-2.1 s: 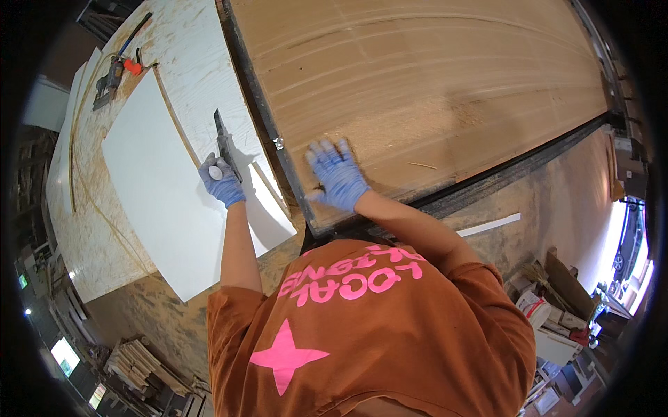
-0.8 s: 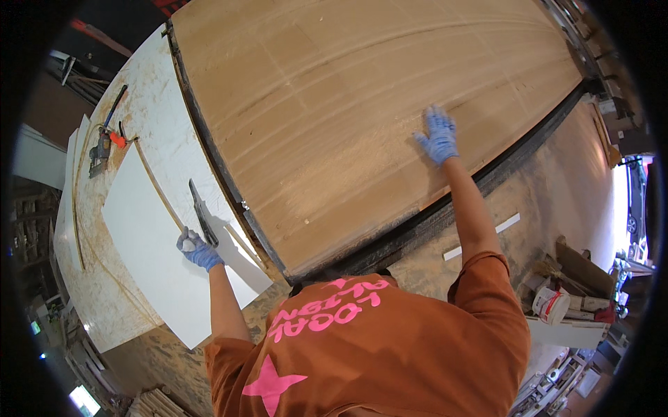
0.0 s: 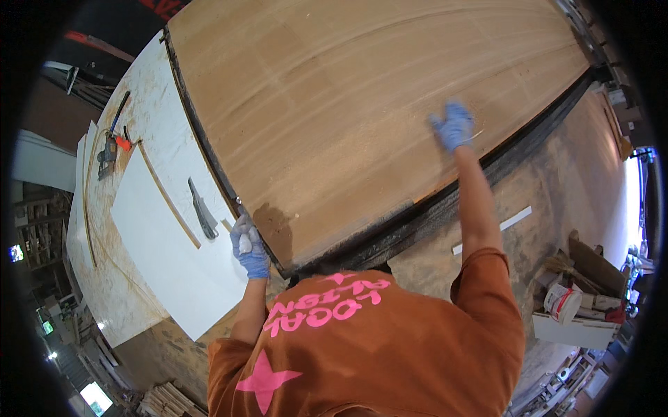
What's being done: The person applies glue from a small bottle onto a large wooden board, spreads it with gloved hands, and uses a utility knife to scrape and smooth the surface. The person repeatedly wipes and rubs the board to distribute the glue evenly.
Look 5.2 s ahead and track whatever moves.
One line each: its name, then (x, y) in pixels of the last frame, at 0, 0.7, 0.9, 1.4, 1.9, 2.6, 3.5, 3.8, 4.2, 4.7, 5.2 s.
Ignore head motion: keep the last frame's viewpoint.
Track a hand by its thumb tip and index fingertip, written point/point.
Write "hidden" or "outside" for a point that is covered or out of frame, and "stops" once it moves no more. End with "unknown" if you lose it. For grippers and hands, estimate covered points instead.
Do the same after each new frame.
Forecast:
small white glue bottle: (245, 242) (324, 236) (318, 239) (249, 286) (243, 292) (244, 295) (243, 289) (244, 290) (242, 295) (248, 284) (249, 287)
left hand: (253, 229)/(248, 227) (342, 233)/(339, 224) (334, 230)/(332, 224) (254, 273)/(239, 266) (248, 280)/(226, 273) (249, 284)/(235, 274) (247, 276)/(247, 273) (248, 278)/(246, 271) (245, 283)/(245, 279) (254, 271)/(249, 265) (254, 274)/(255, 271)
right hand: (431, 118)/(449, 102) (331, 249)/(338, 215) (336, 245)/(336, 222) (334, 185)/(346, 149) (288, 216)/(289, 180) (267, 262)/(263, 229) (325, 252)/(314, 228) (336, 181)/(341, 145) (412, 106)/(427, 100) (382, 164)/(397, 146) (387, 159)/(405, 136)

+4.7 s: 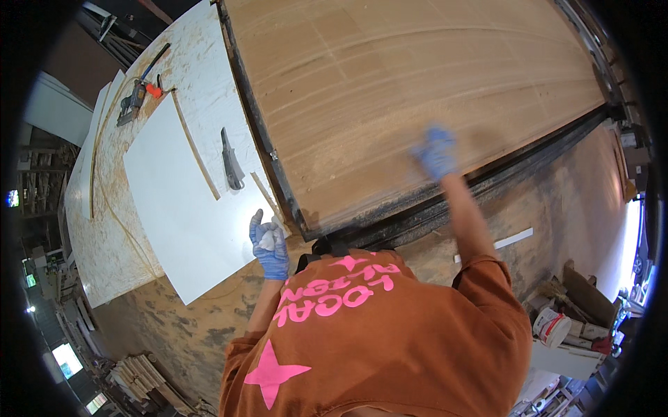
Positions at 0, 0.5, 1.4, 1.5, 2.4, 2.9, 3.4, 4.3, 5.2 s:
small white glue bottle: (267, 240) (266, 244) (258, 252) (256, 252) (262, 247) (268, 242) (269, 242) (271, 241) (274, 238)
left hand: (278, 227)/(272, 221) (276, 231)/(275, 230) (265, 239)/(265, 238) (264, 239)/(264, 237) (270, 234)/(263, 224) (277, 227)/(277, 229) (279, 228)/(278, 228) (281, 228)/(277, 225) (285, 225)/(270, 213)
right hand: (414, 148)/(430, 134) (418, 146)/(435, 129) (302, 246)/(287, 228) (308, 197)/(307, 169) (469, 104)/(484, 94) (387, 168)/(393, 138) (400, 139)/(413, 115) (311, 203)/(312, 166) (409, 143)/(423, 116)

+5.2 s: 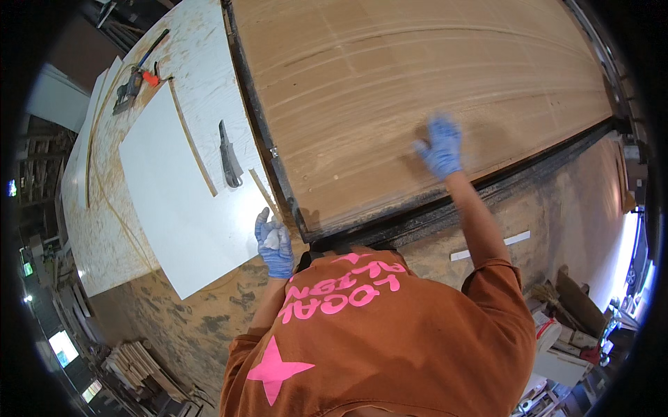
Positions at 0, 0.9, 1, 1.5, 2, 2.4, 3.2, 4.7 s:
small white glue bottle: (272, 239) (244, 204) (245, 204) (347, 153) (353, 140) (348, 140) (353, 139) (396, 126)
left hand: (283, 227)/(268, 212) (249, 194)/(253, 188) (252, 193)/(257, 185) (328, 195)/(312, 174) (333, 202)/(323, 187) stops
right hand: (414, 144)/(431, 116) (330, 175)/(333, 153) (310, 184)/(310, 163) (348, 158)/(347, 148) (355, 141)/(357, 134) (347, 143)/(353, 134) (351, 142)/(357, 132) (393, 126)/(399, 120)

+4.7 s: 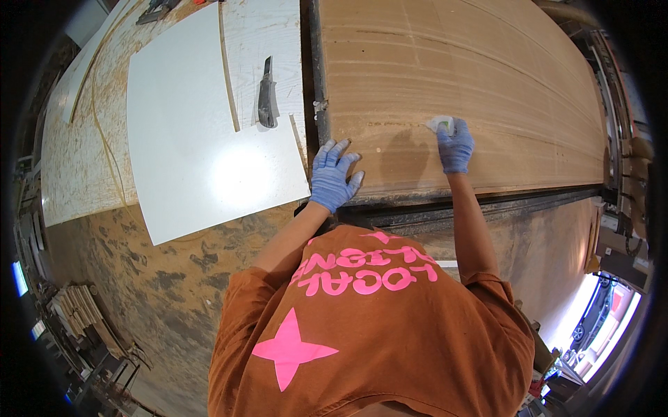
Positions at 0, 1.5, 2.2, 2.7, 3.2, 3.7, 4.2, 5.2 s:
small white glue bottle: (441, 125) (442, 127) (443, 128) (452, 129) (461, 132) (464, 133) (463, 134) (473, 135)
right hand: (440, 124)/(446, 121) (441, 126)/(447, 124) (443, 128)/(449, 124) (450, 128)/(457, 125) (461, 129)/(467, 129) (464, 130)/(470, 129) (464, 132)/(469, 133) (474, 133)/(480, 134)

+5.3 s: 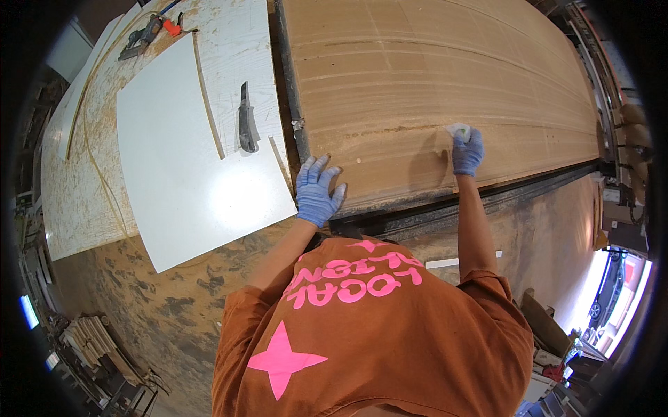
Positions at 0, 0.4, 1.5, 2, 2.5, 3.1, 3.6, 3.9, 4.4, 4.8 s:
small white glue bottle: (459, 131) (457, 133) (467, 133) (466, 133) (483, 135) (473, 147) (465, 136) (470, 137) (474, 137) (468, 136)
right hand: (459, 129)/(465, 129) (456, 131)/(462, 130) (466, 132)/(473, 132) (466, 132)/(473, 132) (483, 133)/(487, 134) (477, 148)/(477, 150) (466, 135)/(471, 137) (470, 135)/(476, 138) (474, 136)/(479, 138) (466, 136)/(471, 138)

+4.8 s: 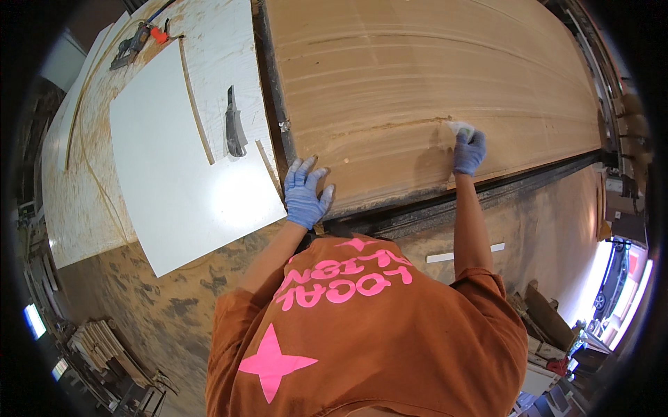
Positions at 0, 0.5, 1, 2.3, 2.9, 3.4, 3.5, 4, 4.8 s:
small white glue bottle: (461, 129) (415, 131) (362, 136) (244, 207) (206, 192) (219, 145) stops
gray utility knife: (234, 125) (234, 125) (234, 125) (234, 125) (231, 115) (375, 179) (377, 179) (345, 169) (361, 150)
left hand: (330, 187)/(324, 171) (331, 186)/(325, 170) (331, 186)/(325, 170) (254, 205)/(255, 200) (214, 190)/(211, 181) (225, 146)/(223, 140) stops
right hand: (460, 129)/(465, 131) (415, 130)/(419, 130) (362, 139)/(369, 134) (288, 178)/(289, 162) (246, 138)/(247, 112) (363, 203)/(372, 187) (368, 202)/(377, 190) (346, 194)/(356, 175) (356, 174)/(365, 159)

